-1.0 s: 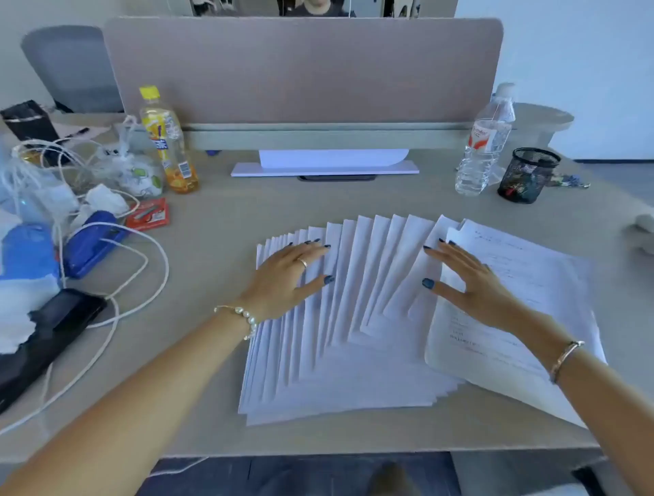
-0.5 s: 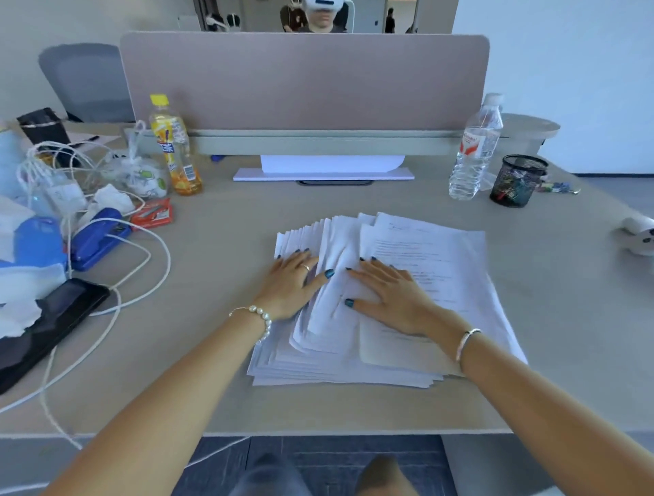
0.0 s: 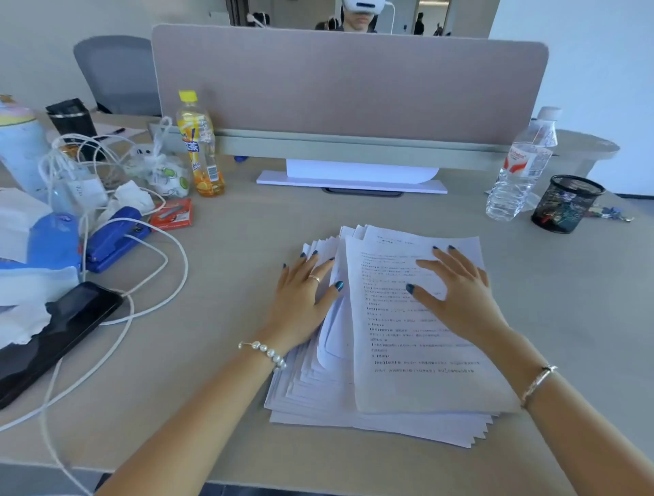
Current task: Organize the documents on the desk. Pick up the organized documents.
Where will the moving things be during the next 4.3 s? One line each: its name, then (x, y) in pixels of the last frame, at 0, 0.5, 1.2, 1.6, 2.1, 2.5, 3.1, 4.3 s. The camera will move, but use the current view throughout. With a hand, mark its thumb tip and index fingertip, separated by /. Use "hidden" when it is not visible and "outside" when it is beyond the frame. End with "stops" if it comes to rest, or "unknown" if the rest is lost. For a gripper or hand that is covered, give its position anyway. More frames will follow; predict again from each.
stack of white printed documents: (393, 335) (375, 333) (376, 328) (377, 308) (408, 221) (403, 211) (390, 215) outside
left hand: (337, 282)/(330, 256) (321, 256)/(323, 255) (333, 287)/(328, 241) (330, 276)/(312, 227) (354, 210)/(338, 175) (372, 249)/(362, 226) (361, 264)/(352, 255) outside
right hand: (412, 284)/(418, 259) (384, 301)/(396, 273) (409, 294)/(415, 263) (421, 290)/(444, 250) (451, 221)/(460, 207) (424, 256)/(428, 247) (418, 274)/(424, 274) outside

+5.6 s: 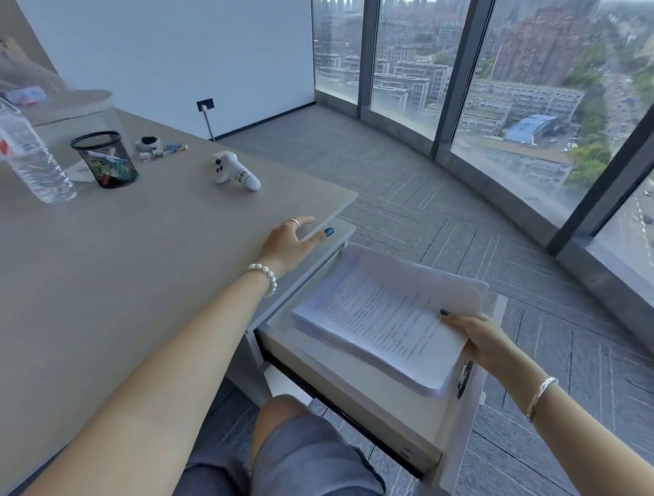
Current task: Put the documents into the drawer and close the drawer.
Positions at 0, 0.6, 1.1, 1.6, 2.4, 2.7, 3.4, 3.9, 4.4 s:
stack of white printed documents: (388, 315) (301, 304) (301, 304) (301, 304) (301, 304) (301, 304) hidden hidden hidden
grey cabinet drawer: (393, 368) (382, 364) (375, 356) (341, 325) (321, 310) (311, 301) (304, 300) stops
left hand: (328, 230)/(313, 218) (330, 231)/(317, 227) (329, 227)/(319, 227) (321, 223)/(316, 228) (320, 240)/(313, 226) (314, 229)/(312, 225) (312, 221)/(306, 234) (312, 220)/(314, 228) (316, 216)/(313, 238)
right hand: (441, 319)/(440, 312) (412, 327)/(436, 294) (411, 330)/(420, 319) (362, 305)/(370, 289) (334, 300)/(362, 271) (317, 301)/(350, 262) (296, 293)/(330, 254) (299, 293)/(331, 254) (300, 279)/(331, 242)

